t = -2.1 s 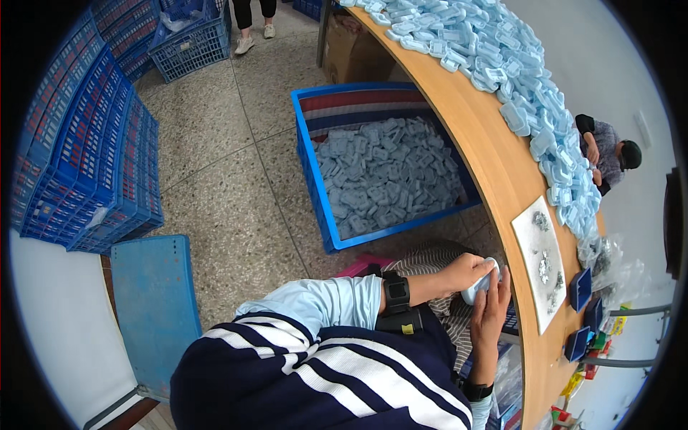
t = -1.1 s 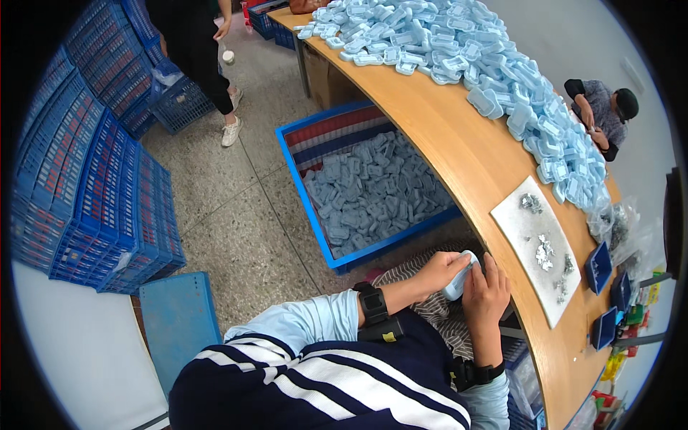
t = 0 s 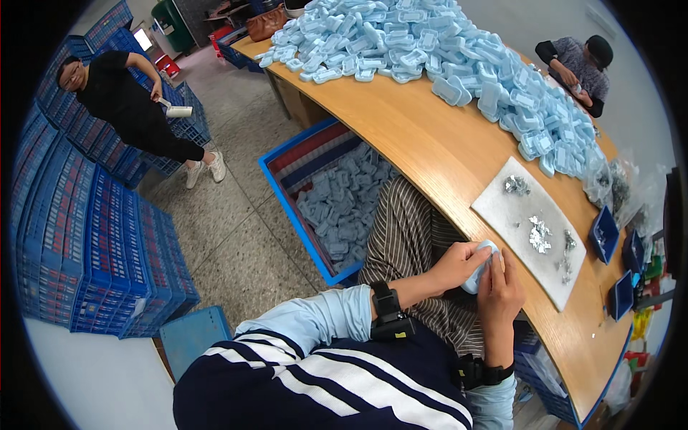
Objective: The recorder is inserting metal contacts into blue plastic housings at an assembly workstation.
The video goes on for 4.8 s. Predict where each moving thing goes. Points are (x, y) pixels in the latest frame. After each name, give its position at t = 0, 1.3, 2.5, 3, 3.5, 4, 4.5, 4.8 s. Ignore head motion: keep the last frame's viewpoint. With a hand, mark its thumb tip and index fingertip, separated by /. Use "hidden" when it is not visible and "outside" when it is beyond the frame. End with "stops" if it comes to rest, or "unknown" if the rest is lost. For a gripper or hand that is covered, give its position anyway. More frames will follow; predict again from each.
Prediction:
light blue plastic housing: (479, 267) (487, 210) (489, 212) (492, 211) (491, 210) (496, 213) (499, 206) (501, 209)
left hand: (489, 250)/(493, 259) (490, 192)/(495, 203) (495, 195)/(497, 204) (497, 197)/(500, 203) (497, 198)/(500, 199) (500, 200)/(503, 201) stops
right hand: (489, 267)/(496, 255) (498, 201)/(497, 198) (500, 201)/(502, 201) (499, 203)/(504, 203) (500, 203)/(502, 202) (505, 206)/(507, 197) (476, 258)/(457, 240) (511, 228)/(503, 204)

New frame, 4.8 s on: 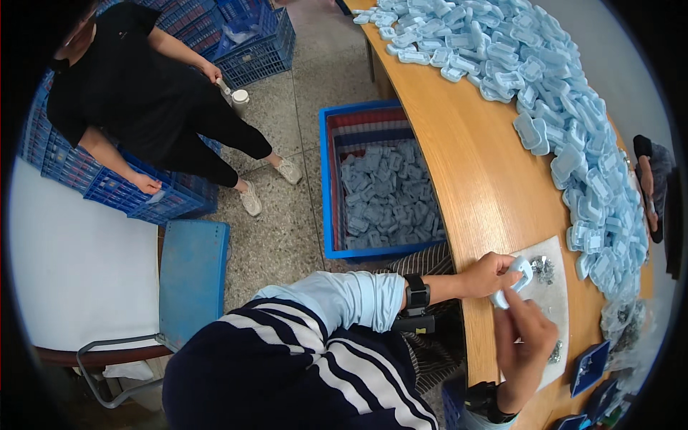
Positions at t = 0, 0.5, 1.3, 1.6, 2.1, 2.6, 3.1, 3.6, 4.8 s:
light blue plastic housing: (513, 282) (504, 265) (505, 277) (504, 275) (463, 276) (368, 200) hidden hidden hidden
small metal contact: hidden (545, 265) (519, 263) hidden hidden hidden hidden hidden hidden
left hand: (518, 275)/(524, 274) (511, 250)/(517, 260) (514, 262)/(513, 272) (515, 254)/(515, 269) (473, 257)/(477, 262) (361, 185)/(363, 191) (376, 229)/(372, 230) (413, 158)/(413, 146) (464, 164)/(456, 140)
right hand: (499, 317)/(506, 290) (543, 278)/(549, 266) (519, 270)/(526, 256) (518, 268)/(528, 257) (477, 272)/(491, 259) (532, 286)/(543, 269) (535, 301)/(548, 285) (509, 392)/(535, 377) (521, 382)/(545, 365)

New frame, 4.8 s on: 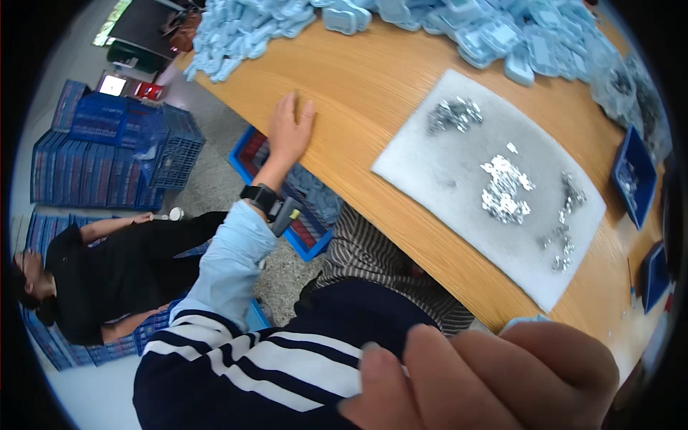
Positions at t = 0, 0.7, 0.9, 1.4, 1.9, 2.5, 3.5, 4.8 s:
light blue plastic housing: hidden hidden hidden hidden hidden hidden (458, 37) (484, 127)
left hand: (310, 105)/(293, 94) (312, 104)/(297, 93) (314, 104)/(299, 94) (320, 108)/(306, 103) (328, 104)/(314, 97) (310, 106)/(302, 100) (479, 59)/(464, 21) (452, 108)/(492, 119)
right hand: (430, 317)/(455, 271) (471, 251)/(485, 189) (482, 215)/(495, 153) (481, 191)/(477, 142) (475, 202)/(478, 149) (603, 155)/(618, 127) (579, 136)/(592, 113) (514, 125)/(526, 114)

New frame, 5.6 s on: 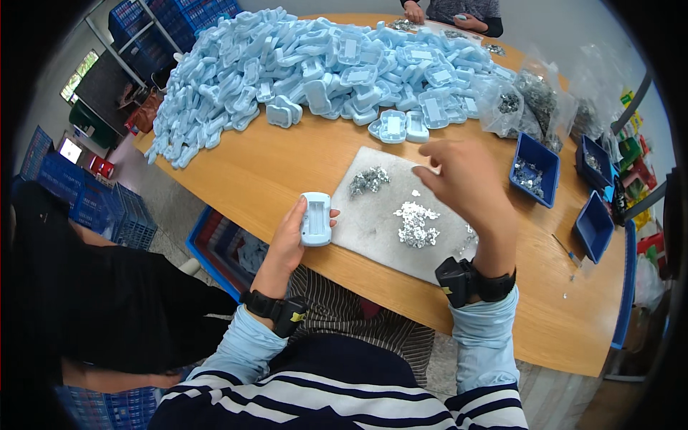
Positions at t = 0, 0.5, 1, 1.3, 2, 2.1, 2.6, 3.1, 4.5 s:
light blue plastic housing: (315, 219) (317, 222) (329, 221) (331, 222) (340, 226) (363, 234) (396, 250) (383, 258) (394, 282)
small metal contact: hidden hidden (381, 224) (392, 213) (462, 252) (420, 261) hidden hidden hidden
left hand: (302, 196)/(325, 197) (313, 204)/(322, 202) (320, 203)/(333, 202) (324, 206)/(334, 204) (320, 202)/(349, 204) (340, 209)/(372, 208) (338, 220)/(378, 217) (378, 252)/(396, 231) (359, 238)/(396, 239)
right hand: (420, 172)/(427, 155) (383, 231)/(384, 230) (385, 228)/(385, 223) (398, 219)/(396, 211) (464, 260)/(466, 253) (425, 267)/(429, 251) (412, 262)/(412, 251) (403, 273)/(402, 264) (412, 286)/(413, 268)

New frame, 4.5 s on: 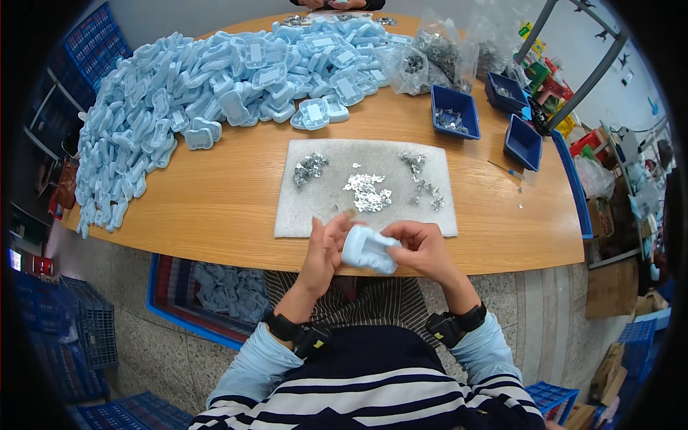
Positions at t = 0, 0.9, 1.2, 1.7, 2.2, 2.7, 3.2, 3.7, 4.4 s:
light blue plastic housing: (371, 250) (368, 232) (367, 233) (368, 236) (368, 235) (368, 250) (346, 266) (330, 291) (308, 236)
small metal contact: hidden (389, 212) (374, 208) (373, 214) hidden hidden hidden hidden hidden
left hand: (325, 222)/(355, 212) (358, 221)/(377, 212) (360, 223)/(376, 214) (359, 224)/(375, 216) (360, 225)/(375, 214) (362, 233)/(375, 241) (344, 251)/(354, 249) (307, 257)/(349, 264) (296, 229)/(318, 219)
right hand: (390, 247)/(382, 231) (395, 213)/(394, 210) (383, 218)/(378, 209) (381, 226)/(377, 212) (383, 229)/(383, 214) (379, 239)/(379, 223) (355, 257)/(353, 237) (328, 280)/(316, 269) (348, 189)/(346, 188)

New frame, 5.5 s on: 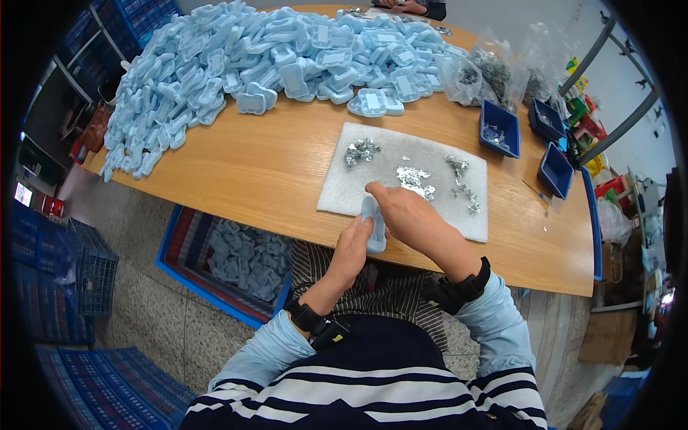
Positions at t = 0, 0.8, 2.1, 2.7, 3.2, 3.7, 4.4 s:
light blue plastic housing: (373, 224) (365, 241) (355, 257) (349, 245) (362, 240) stops
left hand: (367, 217)/(384, 219) (357, 229)/(373, 227) (345, 231)/(363, 238) (336, 222)/(360, 225) (346, 219)/(371, 222) unknown
right hand: (386, 214)/(383, 199) (383, 235)/(368, 219) (381, 223)/(377, 208) (397, 204)/(400, 202) (403, 203)/(398, 199) (405, 206)/(407, 204) (407, 213)/(401, 206)

